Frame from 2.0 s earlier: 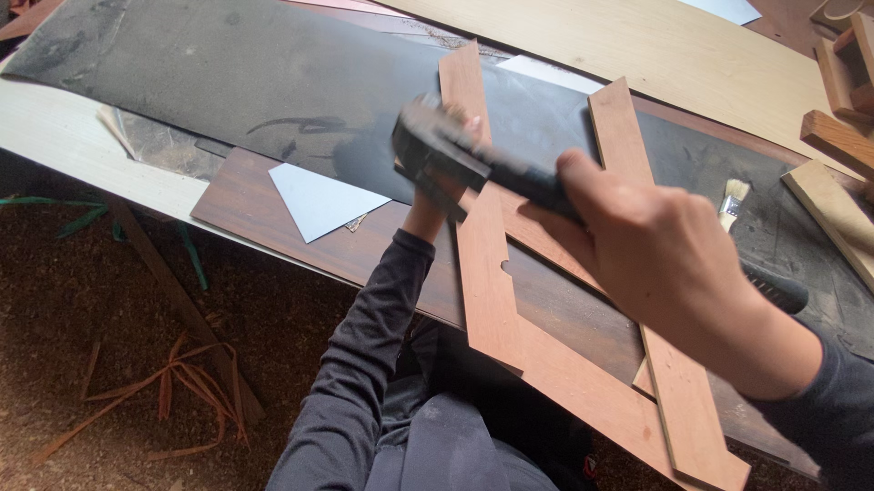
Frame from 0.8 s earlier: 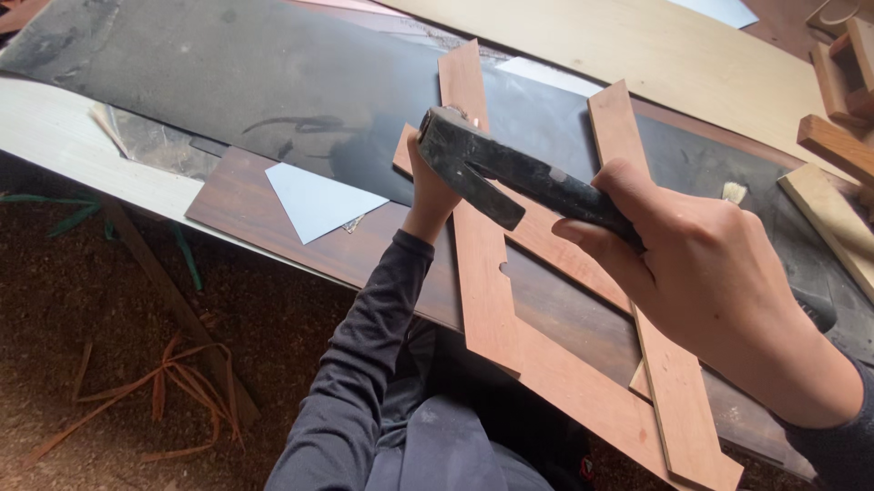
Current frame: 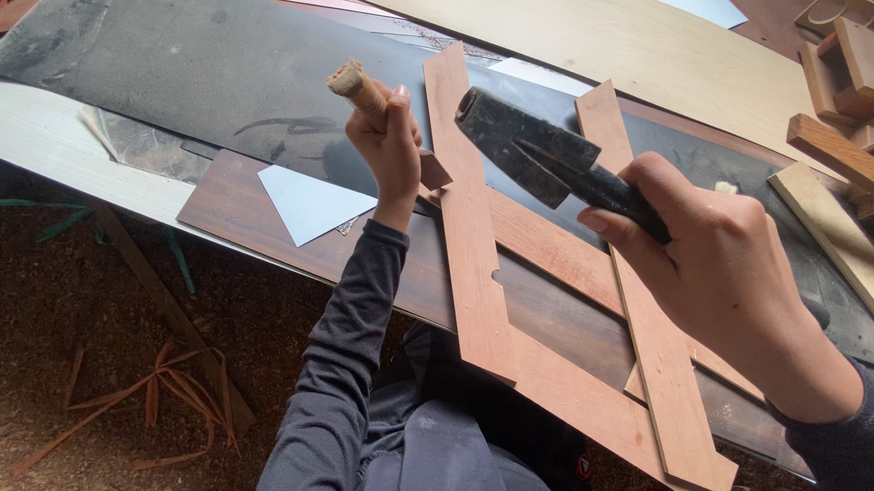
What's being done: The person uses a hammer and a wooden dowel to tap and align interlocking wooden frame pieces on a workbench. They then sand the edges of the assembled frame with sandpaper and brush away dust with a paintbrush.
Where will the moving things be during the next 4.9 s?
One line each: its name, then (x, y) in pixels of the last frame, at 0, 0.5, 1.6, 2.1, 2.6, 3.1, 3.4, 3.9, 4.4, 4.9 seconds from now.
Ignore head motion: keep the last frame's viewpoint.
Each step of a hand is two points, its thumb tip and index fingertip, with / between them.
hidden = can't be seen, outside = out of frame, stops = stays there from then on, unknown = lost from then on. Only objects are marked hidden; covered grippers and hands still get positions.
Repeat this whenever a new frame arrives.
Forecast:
black claw hammer: (587, 181) (576, 185) (544, 184) (525, 199) (540, 184) (561, 210) (553, 161) (586, 170) (572, 178) (546, 173)
wooden-handled chisel: (389, 123) (386, 127) hidden (436, 133) (434, 136) (432, 141) (431, 143) (362, 139) (408, 154) (415, 154)
left hand: (403, 89)/(402, 116) (409, 98)/(405, 131) (461, 144)/(450, 168) (471, 157)/(455, 153) (471, 148)/(463, 140) (477, 149)/(444, 117) (459, 138)/(438, 171) (365, 109)/(360, 133) (433, 135)/(430, 153) (441, 142)/(444, 159)
right hand: (592, 221)/(630, 209) (581, 226)/(620, 210) (547, 223)/(582, 202) (537, 227)/(572, 208) (548, 225)/(584, 203) (566, 224)/(578, 189) (558, 207)/(587, 195) (588, 219)/(618, 205) (577, 227)/(615, 215) (552, 222)/(583, 198)

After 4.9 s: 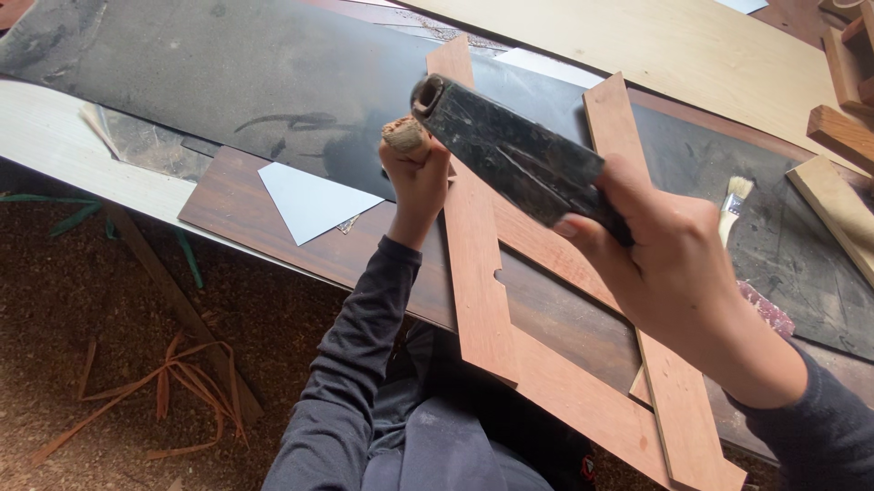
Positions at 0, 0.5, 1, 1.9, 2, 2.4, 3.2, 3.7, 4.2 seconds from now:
black claw hammer: (546, 172) (590, 256) (554, 171) (618, 199) (626, 216) (603, 269) (685, 262) (687, 256) (765, 240)
wooden-handled chisel: (414, 147) (421, 144) (429, 140) (404, 140) (391, 140) (421, 138) (580, 214) (574, 174) (565, 172)
left hand: (441, 134)/(445, 152) (458, 149)/(447, 178) (463, 135)/(439, 170) (430, 122)/(429, 133) (409, 114)/(400, 138) (444, 146)/(448, 136) (636, 251)/(614, 214) (610, 190)/(599, 180) (599, 186)/(586, 178)
right hand: (551, 225)/(585, 198) (590, 243)/(608, 197) (560, 218)/(604, 205) (613, 244)/(623, 215) (622, 255)/(632, 251) (601, 289)/(607, 296) (682, 290)/(684, 305) (686, 281)/(684, 293) (749, 286)/(708, 284)

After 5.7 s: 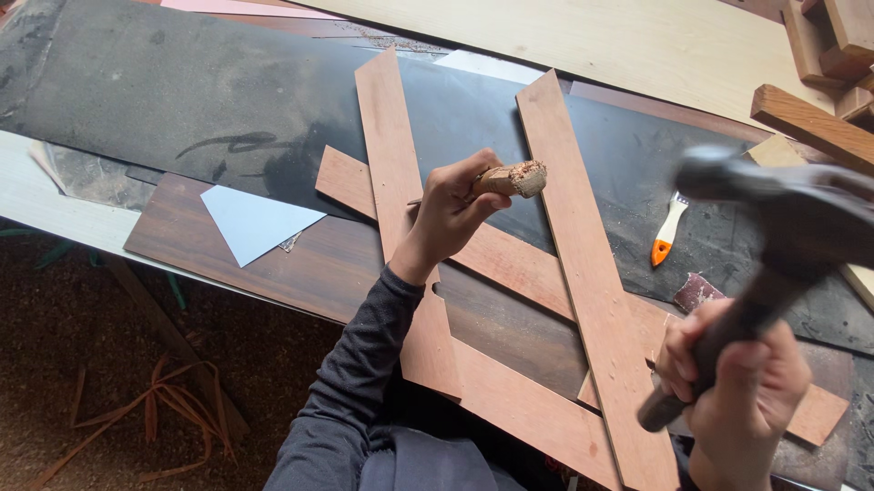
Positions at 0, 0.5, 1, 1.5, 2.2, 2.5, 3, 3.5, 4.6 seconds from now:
black claw hammer: (765, 280) (586, 306) (588, 310) (587, 311) (586, 235) outside (562, 266) (581, 282) (726, 264)
wooden-handled chisel: (482, 185) (471, 170) (417, 122) (448, 139) (449, 151) (455, 153) (441, 144) (386, 116) (460, 149)
left hand: (506, 205)/(507, 192) (483, 177)/(485, 176) (413, 132)/(439, 138) (455, 143)/(470, 146) (465, 153)/(467, 153) (470, 158)/(460, 171) (448, 154)/(462, 155) (369, 108)/(410, 118) (472, 154)/(470, 160)
right hand: (747, 348)/(696, 329) (599, 341)/(580, 350) (596, 342)/(579, 355) (595, 344)/(577, 353) (597, 277)/(576, 280) (847, 408)/(763, 347) (562, 298)/(548, 305) (585, 313)/(564, 317) (660, 332)/(607, 289)

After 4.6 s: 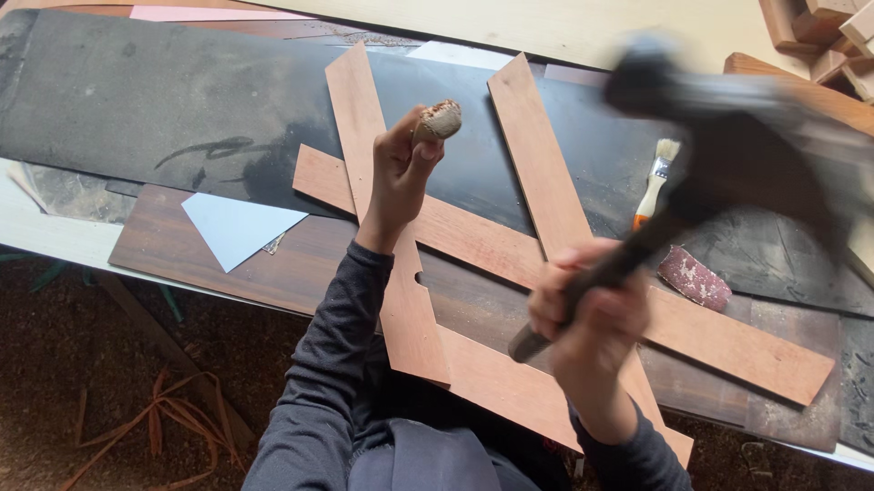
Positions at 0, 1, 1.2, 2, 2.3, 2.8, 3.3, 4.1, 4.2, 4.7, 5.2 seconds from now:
black claw hammer: (669, 218) (521, 255) (526, 269) (528, 266) (588, 201) (542, 214) (492, 232) (520, 243) (521, 244) (522, 243) (598, 184)
wooden-handled chisel: (423, 138) (383, 115) (344, 121) (374, 120) (390, 128) (400, 131) (382, 120) (376, 110) (379, 110) (372, 109) (386, 119)
left hand: (433, 141)/(437, 149) (382, 118)/(410, 125) (329, 117)/(367, 121) (372, 123)/(395, 141) (392, 129)/(413, 136) (405, 128)/(429, 124) (380, 118)/(404, 129) (369, 106)/(394, 131) (373, 111)/(396, 133) (364, 110)/(390, 132) (384, 118)/(410, 126)
right hand: (612, 289)/(567, 257) (526, 287)/(508, 293) (530, 295)/(512, 301) (531, 295)/(515, 300) (582, 275)/(550, 263) (550, 258)/(527, 255) (494, 258)/(487, 269) (520, 266)/(508, 276) (522, 267)/(508, 276) (525, 270)/(510, 277) (584, 268)/(545, 256)

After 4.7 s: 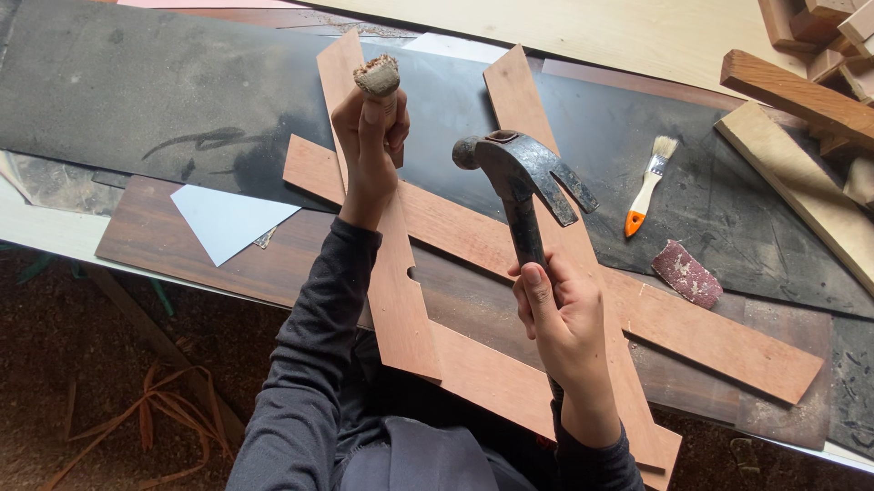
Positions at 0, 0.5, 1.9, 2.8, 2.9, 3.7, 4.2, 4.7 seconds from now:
black claw hammer: (527, 243) (613, 186) (599, 279) (649, 330) (650, 333) (716, 350) (767, 357) (817, 339)
wooden-handled chisel: (378, 100) (392, 110) (343, 134) (576, 270) (581, 277) (645, 297) (703, 306) (752, 278)
left hand: (370, 100)/(396, 124) (390, 110)/(416, 118) (314, 132)/(362, 135) (589, 298)/(621, 286) (593, 308)/(627, 303) (661, 319)/(700, 336) (724, 329)/(765, 351) (776, 305)/(816, 328)
right hand: (530, 271)/(514, 276) (596, 273)/(554, 259) (598, 304)/(580, 313) (641, 335)/(651, 318) (636, 334)/(654, 326) (707, 346)/(722, 336) (758, 347)/(778, 342) (807, 328)/(830, 330)

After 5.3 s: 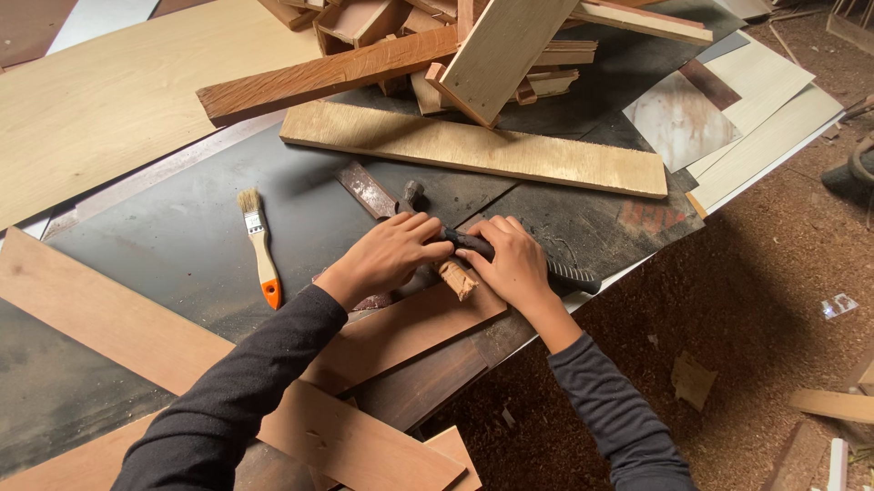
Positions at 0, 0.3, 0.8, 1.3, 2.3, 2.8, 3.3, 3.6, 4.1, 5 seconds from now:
maroon sandpaper piece: (371, 299) (371, 299) (371, 299) (371, 299) (371, 299) (323, 322) (289, 360) (248, 387) (303, 341) (294, 345)
left hand: (420, 252)/(447, 247) (420, 251)/(440, 241) (418, 262)/(440, 227) (384, 270)/(396, 223) (279, 348)/(277, 307) (297, 360)/(290, 317) (296, 386)/(284, 338) (262, 402)/(262, 375) (183, 481)/(184, 433) outside
right hand: (457, 253)/(473, 240) (456, 253)/(470, 237) (466, 260)/(475, 235) (479, 261)/(497, 272) (359, 318)/(351, 272) (336, 330)/(344, 307) (283, 370)/(283, 351) (259, 387)/(263, 362) (308, 332)/(301, 302) (306, 338)/(300, 319)

